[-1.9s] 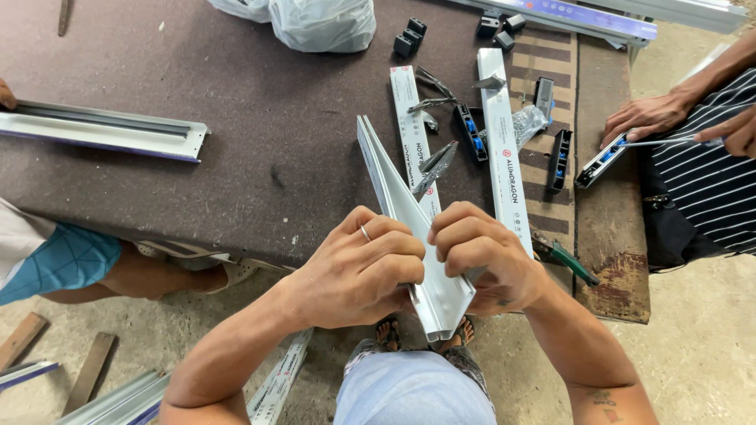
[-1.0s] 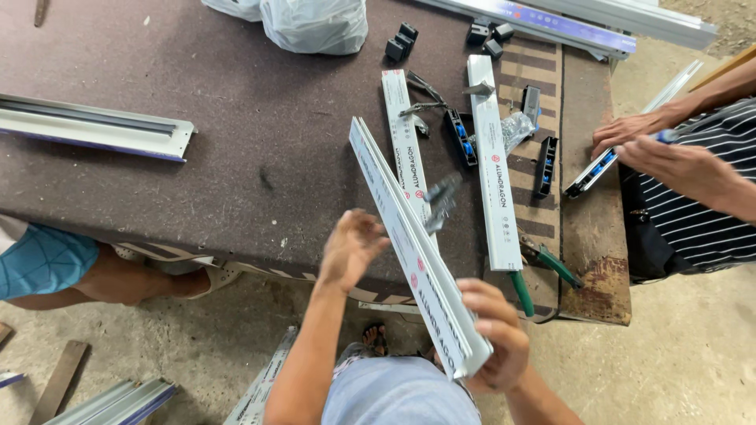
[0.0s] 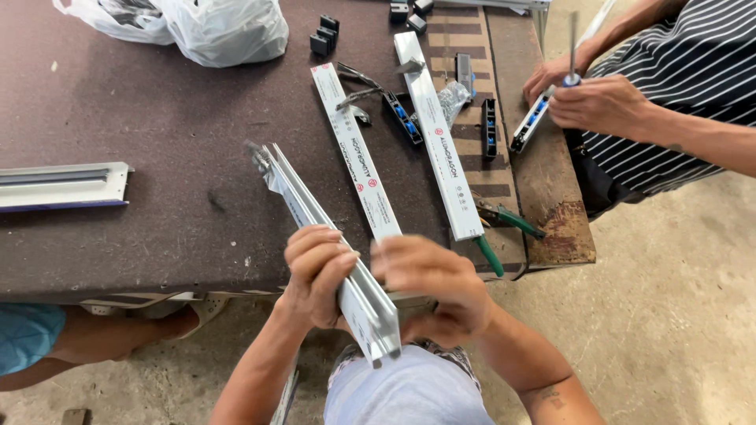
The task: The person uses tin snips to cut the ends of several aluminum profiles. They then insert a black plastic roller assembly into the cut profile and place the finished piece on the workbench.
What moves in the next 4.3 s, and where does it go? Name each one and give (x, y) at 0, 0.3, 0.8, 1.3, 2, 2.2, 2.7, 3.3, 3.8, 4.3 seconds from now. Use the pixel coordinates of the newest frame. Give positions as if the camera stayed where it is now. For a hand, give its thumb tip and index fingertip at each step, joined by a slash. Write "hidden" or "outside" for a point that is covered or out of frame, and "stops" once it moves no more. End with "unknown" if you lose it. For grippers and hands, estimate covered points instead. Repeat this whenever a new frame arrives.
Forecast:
white aluminum profile: (325, 242) (328, 230) (324, 249) (331, 249) (337, 214) (320, 215) (323, 208) (251, 167) (226, 197) (226, 219)
green-handled tin snips: (494, 221) (494, 221) (494, 221) (494, 221) (494, 221) (494, 221) (515, 222) (495, 318) (488, 289) (480, 264)
left hand: (377, 297)/(359, 257) (391, 332)/(369, 254) (374, 348)/(365, 299) (398, 350)/(380, 307) (365, 273)/(366, 252) (349, 262)/(355, 244) (366, 255)/(360, 236) (352, 214)/(314, 190) (339, 220)/(280, 200) (354, 229)/(285, 207)
right hand: (401, 351)/(395, 266) (401, 360)/(403, 281) (398, 376)/(392, 310) (415, 362)/(407, 327) (443, 384)/(431, 329) (476, 266)/(500, 228) (532, 272)/(548, 214) (504, 384)/(498, 349) (541, 339)/(539, 273) (546, 294)/(523, 233)

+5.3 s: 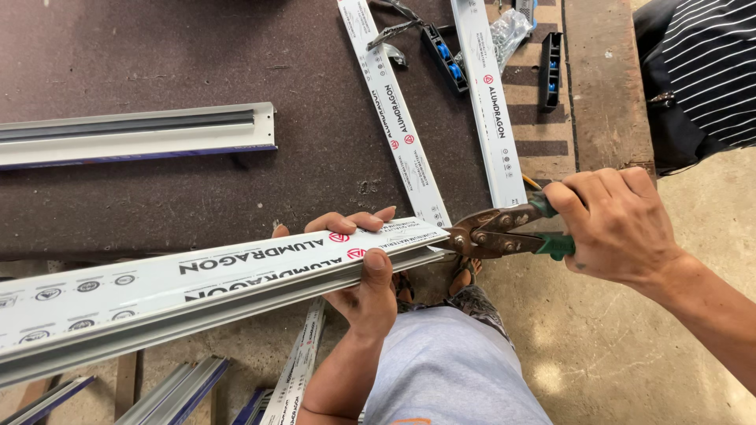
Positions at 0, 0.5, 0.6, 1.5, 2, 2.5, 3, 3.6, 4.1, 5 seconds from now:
white aluminum profile: (224, 283) (214, 250) (215, 242) (220, 272) (212, 274) (187, 244) (90, 107) (317, 144) (309, 155) (318, 132)
green-handled tin snips: (506, 233) (507, 237) (507, 241) (504, 238) (498, 231) (527, 240) (506, 270) (548, 272) (502, 287) (551, 282)
left hand: (377, 257)/(285, 225) (357, 243)/(270, 208) (355, 242)/(270, 207) (363, 249)/(258, 217) (360, 251)/(253, 221) (331, 240)/(238, 205) (152, 95)/(25, 36) (314, 140)/(332, 142) (374, 232)/(325, 217) (393, 172)/(399, 158)
right hand: (548, 223)/(554, 192) (556, 247)/(554, 190) (560, 256)/(557, 193) (564, 248)/(557, 193) (548, 234)/(539, 194) (564, 271)/(573, 219) (516, 302)/(528, 251) (530, 320)/(554, 273) (500, 335)/(517, 286) (607, 335)/(616, 261)

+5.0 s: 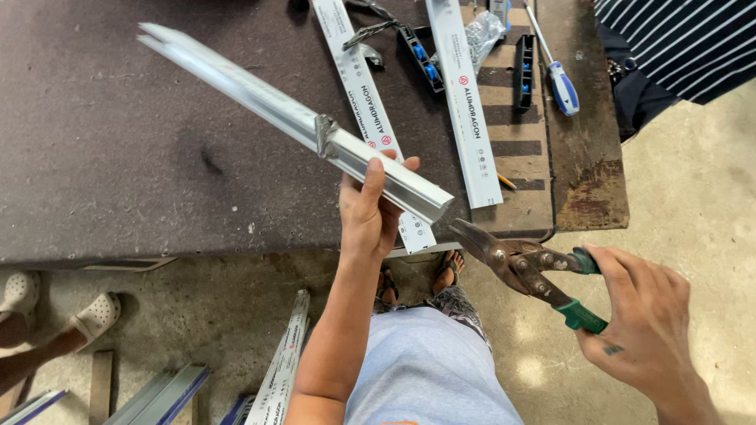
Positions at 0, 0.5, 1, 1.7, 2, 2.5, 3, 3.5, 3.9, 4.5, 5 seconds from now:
white aluminum profile: (295, 122) (213, 149) (195, 211) (189, 221) (190, 206) (197, 212) (202, 237) (191, 218) (207, 193) (249, 162) (238, 190)
green-handled tin snips: (532, 272) (500, 247) (465, 234) (457, 228) (473, 232) (468, 235) (463, 233) (456, 229) (533, 202) (524, 166) (529, 167)
left hand: (373, 163)/(380, 149) (376, 200)/(338, 176) (365, 222)/(298, 203) (352, 225)/(275, 208) (335, 220)/(268, 202) (352, 223)/(268, 206) (355, 231)/(261, 221) (332, 219)/(248, 209) (314, 221)/(274, 203) (326, 202)/(329, 197) (287, 246)/(301, 207)
right hand: (586, 323)/(593, 249) (567, 282)/(559, 217) (541, 242)/(524, 199) (502, 243)/(504, 192) (542, 236)/(529, 195) (538, 263)/(516, 204) (531, 239)/(516, 201) (523, 248)/(501, 199) (532, 258)/(571, 211) (517, 214)/(564, 170) (535, 206)/(580, 178)

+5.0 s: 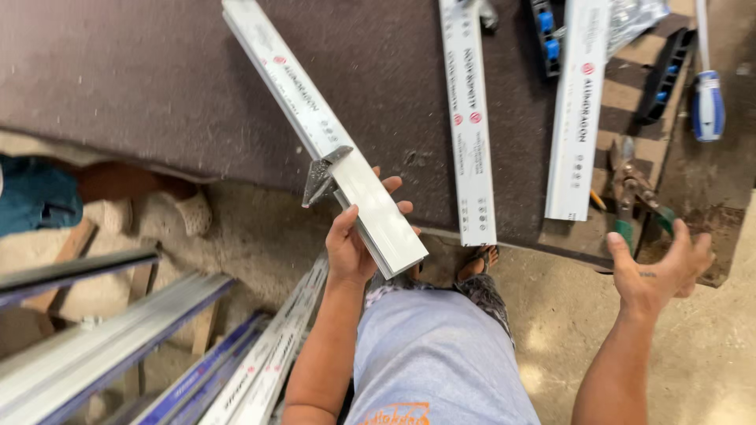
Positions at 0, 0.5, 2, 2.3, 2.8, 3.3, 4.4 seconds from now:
white aluminum profile: (319, 130) (311, 151) (356, 108) (362, 108) (353, 108) stops
black roller assembly with blue wheels: (546, 35) (546, 35) (602, 240) (558, 271) (577, 286) (530, 249) (521, 242)
left hand: (353, 206)/(375, 167) (323, 214)/(358, 188) (400, 153)/(441, 158) (408, 152)/(431, 154) (394, 154)/(433, 159) (390, 163)/(422, 165) (396, 164)/(406, 161)
right hand: (614, 238)/(682, 224) (575, 234)/(625, 214) (592, 272)/(691, 209) (591, 277)/(591, 223) (541, 305)/(524, 271) (520, 277)/(536, 251) (568, 268)/(527, 249)

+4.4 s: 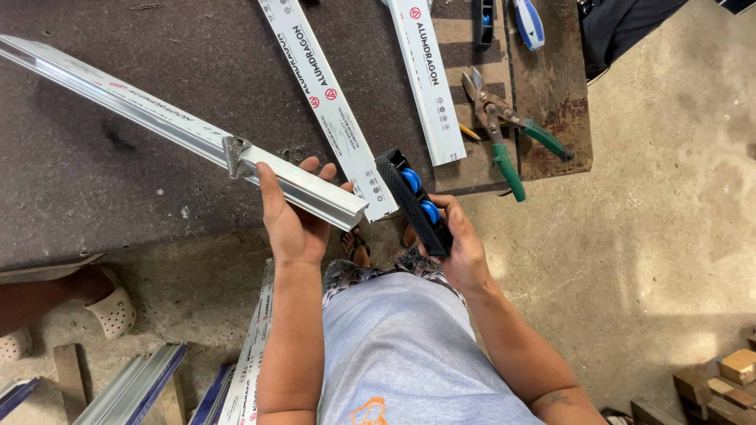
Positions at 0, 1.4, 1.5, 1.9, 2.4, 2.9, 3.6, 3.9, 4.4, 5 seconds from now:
white aluminum profile: (195, 136) (201, 133) (202, 135) (197, 135) (198, 133) (251, 133) (246, 138) (263, 143) (254, 142) (261, 113)
black roller assembly with blue wheels: (415, 202) (410, 229) (409, 232) (409, 236) (403, 239) (379, 225) (348, 218) (356, 212) (353, 223) (248, 260)
left hand: (259, 172)/(281, 164) (271, 163)/(304, 163) (271, 162)/(308, 162) (274, 163)/(304, 162) (278, 167)/(302, 167) (318, 175)/(337, 172) (296, 195)/(358, 188) (294, 203)/(348, 191) (293, 205)/(361, 199) (277, 275)/(272, 241)
right hand: (459, 210)/(423, 206) (438, 240)/(410, 230) (434, 251)/(418, 226) (421, 254)/(419, 219) (414, 254)/(415, 225) (393, 242)/(406, 203) (438, 206)/(387, 175) (400, 250)/(394, 224) (395, 264)/(387, 236) (431, 200)/(436, 158)

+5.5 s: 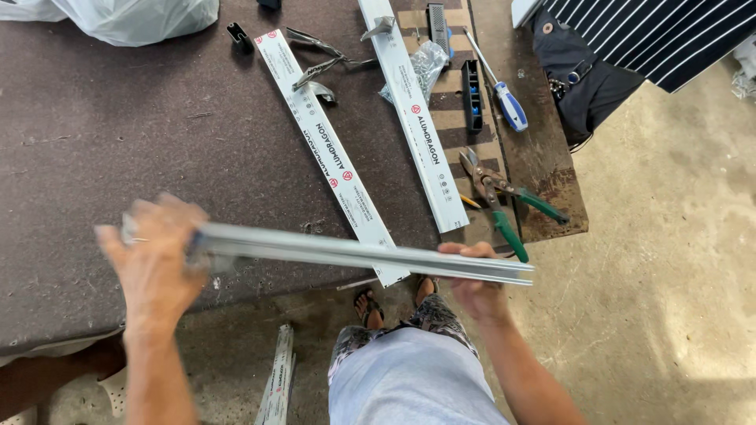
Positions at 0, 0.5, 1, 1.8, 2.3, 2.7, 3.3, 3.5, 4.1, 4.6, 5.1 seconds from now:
white aluminum profile: (343, 254) (299, 217) (262, 222) (248, 203) (245, 203) (262, 197) (257, 206) (250, 213) (248, 221) (240, 227) (231, 240)
black roller assembly with blue wheels: (243, 231) (215, 125) (166, 135) (136, 161) (130, 160) (157, 154) (146, 160) (141, 164) (150, 171) (139, 172) hidden
black roller assembly with blue wheels: (472, 96) (472, 96) (491, 100) (448, 297) (438, 298) (422, 283) (348, 258) (335, 265) (320, 281) (308, 298) (292, 307)
left hand: (248, 263)/(232, 228) (351, 261)/(362, 255) (306, 267)/(333, 264) (295, 222)/(308, 217) (297, 219)/(309, 215) (314, 216)/(325, 215) (311, 229)/(320, 222) (299, 235)/(315, 225) (278, 246)/(317, 230) (255, 260)/(291, 237) (231, 268)/(266, 235)
right hand: (476, 281)/(467, 254) (403, 270)/(389, 253) (485, 110)/(482, 106) (434, 304)/(451, 277) (415, 299)/(436, 277) (391, 281)/(413, 260) (399, 286)/(384, 218) (383, 290)/(363, 224) (364, 316)/(353, 264) (346, 335)/(337, 277) (317, 351)/(309, 288)

